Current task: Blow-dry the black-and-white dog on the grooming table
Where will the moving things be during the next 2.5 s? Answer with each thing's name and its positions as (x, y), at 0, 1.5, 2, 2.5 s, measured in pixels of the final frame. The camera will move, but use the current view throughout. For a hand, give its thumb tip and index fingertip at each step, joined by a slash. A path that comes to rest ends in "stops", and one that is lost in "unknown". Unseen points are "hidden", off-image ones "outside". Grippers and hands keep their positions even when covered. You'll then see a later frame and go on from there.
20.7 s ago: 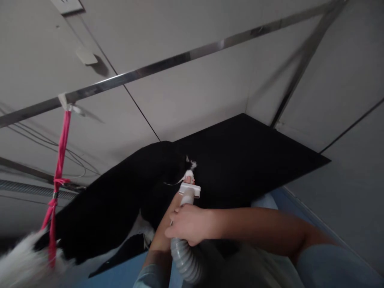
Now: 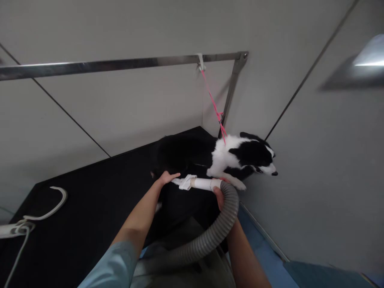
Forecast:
grey dryer hose with white brush nozzle: (207, 184) (202, 213) (203, 190) (201, 198)
left hand: (180, 176)/(174, 178) (179, 179)/(176, 173) (176, 161)/(180, 172) (177, 166)/(183, 175)
right hand: (215, 189)/(217, 181) (209, 219)/(210, 203) (207, 201)/(217, 191) (201, 215)/(213, 199)

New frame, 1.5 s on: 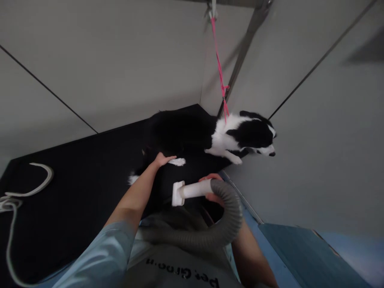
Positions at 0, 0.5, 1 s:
grey dryer hose with white brush nozzle: (201, 189) (202, 167) (201, 176)
left hand: (175, 157)/(172, 152) (172, 138)/(177, 150) (174, 144)/(180, 153)
right hand: (207, 194)/(209, 180) (206, 178)/(216, 169) (200, 191)/(213, 176)

